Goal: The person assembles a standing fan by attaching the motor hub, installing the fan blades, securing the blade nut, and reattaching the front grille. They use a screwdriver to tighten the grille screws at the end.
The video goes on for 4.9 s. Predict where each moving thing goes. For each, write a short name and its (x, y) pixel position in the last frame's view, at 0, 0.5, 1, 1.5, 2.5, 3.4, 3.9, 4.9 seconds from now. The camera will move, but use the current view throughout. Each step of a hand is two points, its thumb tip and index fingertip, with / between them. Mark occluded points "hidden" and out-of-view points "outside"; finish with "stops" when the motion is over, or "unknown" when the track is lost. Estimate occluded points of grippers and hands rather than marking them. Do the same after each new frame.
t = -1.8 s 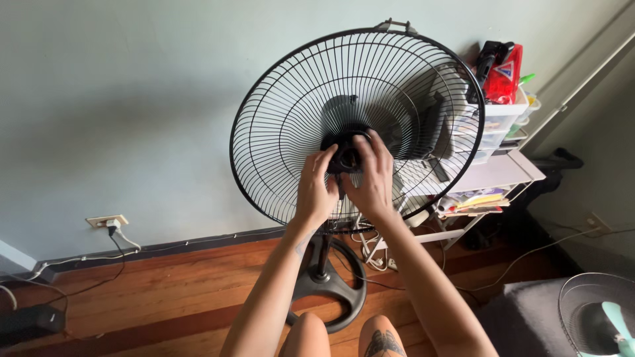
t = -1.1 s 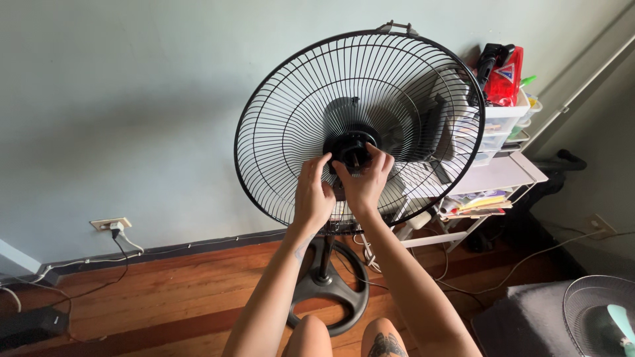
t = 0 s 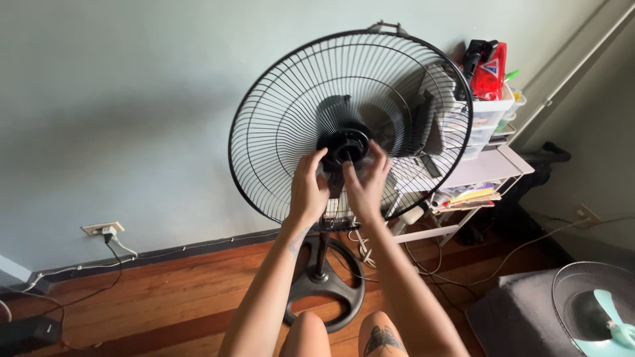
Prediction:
left hand: (319, 178)/(324, 150) (319, 178)/(323, 147) (329, 153)/(345, 132) (324, 178)/(323, 160) (313, 159)/(314, 152) (314, 146)/(316, 146) (307, 145)/(311, 143) (237, 171)/(235, 159)
right hand: (347, 160)/(372, 138) (338, 171)/(356, 143) (331, 189)/(344, 167) (350, 168)/(353, 136) (356, 182)/(359, 149) (351, 184)/(351, 144) (328, 165)/(348, 137) (337, 166)/(348, 138)

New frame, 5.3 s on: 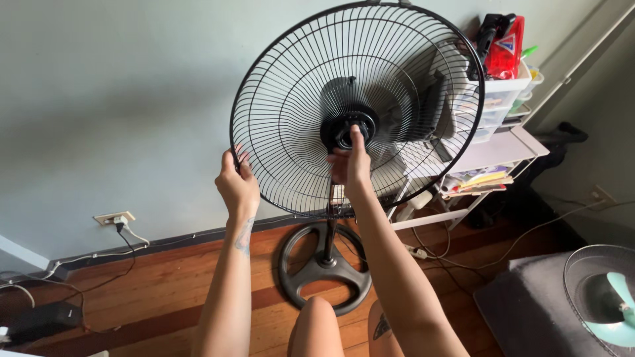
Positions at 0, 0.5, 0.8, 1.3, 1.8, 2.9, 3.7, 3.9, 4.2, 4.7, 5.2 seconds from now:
right hand: (357, 127)/(335, 151) (360, 148)/(356, 116) (349, 139)/(370, 154) (361, 157)/(364, 121) (336, 156)/(359, 159) (324, 189)/(339, 191) (334, 144)/(373, 141) (337, 141)/(373, 146) (338, 136)/(355, 148) (363, 147)/(355, 118) (341, 141)/(376, 138)

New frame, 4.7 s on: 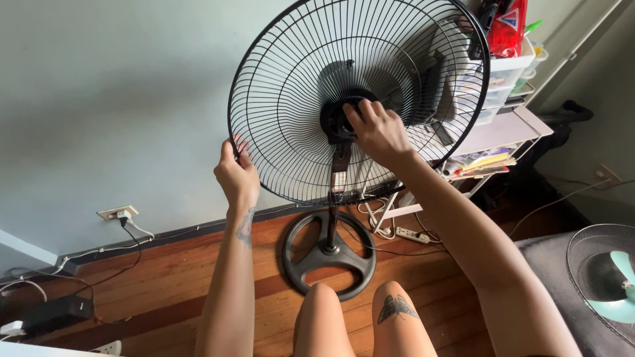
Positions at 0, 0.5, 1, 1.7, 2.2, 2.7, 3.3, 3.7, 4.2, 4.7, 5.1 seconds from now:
black plastic grille lock nut: (348, 120) (350, 119) (351, 120) (347, 118) (348, 119) (351, 119) (354, 118) (355, 118) (360, 126) stops
black standing fan with rear wire grille: (352, 97) (352, 97) (351, 96) (352, 97) (353, 97) (354, 97) (356, 97) (356, 96) (346, 237) stops
left hand: (242, 153)/(240, 139) (241, 153)/(239, 139) (241, 153)/(239, 140) (242, 154)/(241, 140) (243, 153)/(242, 139) (242, 154)/(241, 140) (244, 154)/(242, 142) (245, 154)/(243, 140) (269, 154)/(225, 134) (498, 282)/(500, 275) (591, 343)/(598, 340)
right hand: (357, 134)/(348, 104) (335, 129)/(372, 123) (334, 137)/(369, 129) (357, 126)/(349, 102) (346, 138)/(365, 108) (338, 132)/(369, 117) (337, 129)/(371, 120) (337, 126)/(372, 118) (393, 179)/(423, 161) (519, 297)/(522, 299) outside

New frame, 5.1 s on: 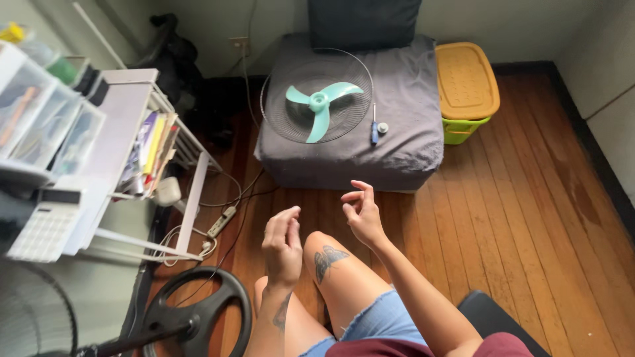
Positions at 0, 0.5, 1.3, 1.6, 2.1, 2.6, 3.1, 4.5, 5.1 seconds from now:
mint green three-blade propeller: (319, 102) (319, 102) (311, 81) (293, 84) (211, 182) outside outside outside outside
black standing fan with rear wire grille: (30, 322) (30, 322) (30, 322) (30, 322) (30, 322) (30, 322) (30, 322) (30, 322) outside
left hand: (295, 220)/(295, 212) (299, 187)/(298, 185) (298, 162)/(297, 156) (276, 160)/(265, 153) (214, 243)/(183, 214) outside outside outside outside
right hand: (347, 206)/(354, 188) (350, 170)/(357, 160) (316, 120)/(319, 118) (307, 137)/(306, 131) (259, 233)/(254, 222) outside/(154, 349) outside outside outside

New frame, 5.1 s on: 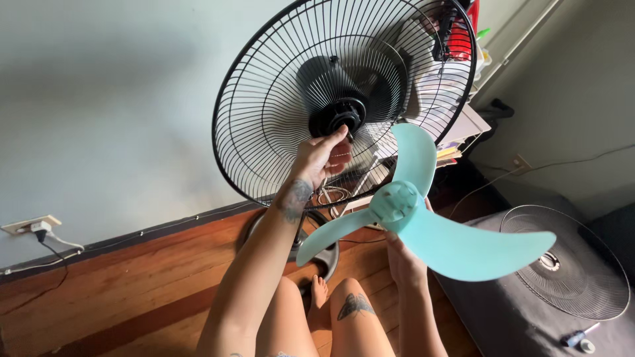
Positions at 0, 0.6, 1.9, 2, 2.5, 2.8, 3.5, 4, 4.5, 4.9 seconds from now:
mint green three-blade propeller: (398, 206) (393, 205) (372, 160) (371, 158) (371, 157) (369, 156) (364, 155) (373, 149) (371, 146) (369, 145)
left hand: (345, 132)/(345, 145) (347, 137)/(353, 142) (354, 143)/(363, 145) (352, 142)/(362, 145) (350, 140)/(362, 143) (351, 141)/(363, 144) (235, 211)/(210, 204) (260, 200)/(254, 151) stops
right hand: (388, 233)/(414, 189) (384, 233)/(415, 193) (364, 180)/(381, 161) (364, 179)/(378, 159) (367, 177)/(375, 154) (364, 177)/(371, 153) (364, 176)/(369, 151) (369, 167)/(377, 141) (370, 164)/(377, 139) (366, 162)/(371, 138)

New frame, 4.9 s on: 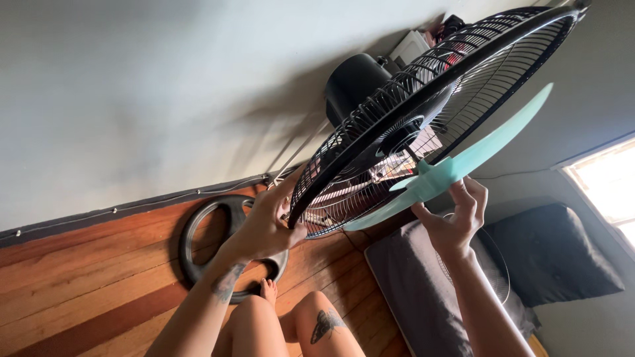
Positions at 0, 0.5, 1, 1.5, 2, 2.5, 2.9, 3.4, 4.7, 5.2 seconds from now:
mint green three-blade propeller: (434, 180) (416, 171) (418, 164) (418, 164) (410, 164) (415, 162) (422, 162) (423, 166) (440, 215) (455, 221)
black standing fan with rear wire grille: (405, 121) (403, 131) (407, 131) (408, 136) (390, 123) (388, 111) (385, 112) (387, 118) (376, 96) (389, 102)
left hand: (304, 227)/(313, 163) (305, 227)/(309, 166) (317, 237)/(317, 174) (342, 245)/(325, 179) (421, 229)/(440, 210) (392, 128)/(396, 120) (382, 131)/(383, 125) (389, 123)/(378, 126) (386, 115)/(382, 119) (399, 123)/(419, 111)
right hand: (414, 194)/(452, 178) (401, 186)/(431, 167) (401, 187)/(437, 166) (405, 196)/(447, 160) (396, 179)/(423, 149) (395, 179)/(424, 147) (398, 179)/(435, 143) (401, 178)/(434, 156) (416, 226)/(453, 205) (435, 230)/(464, 213)

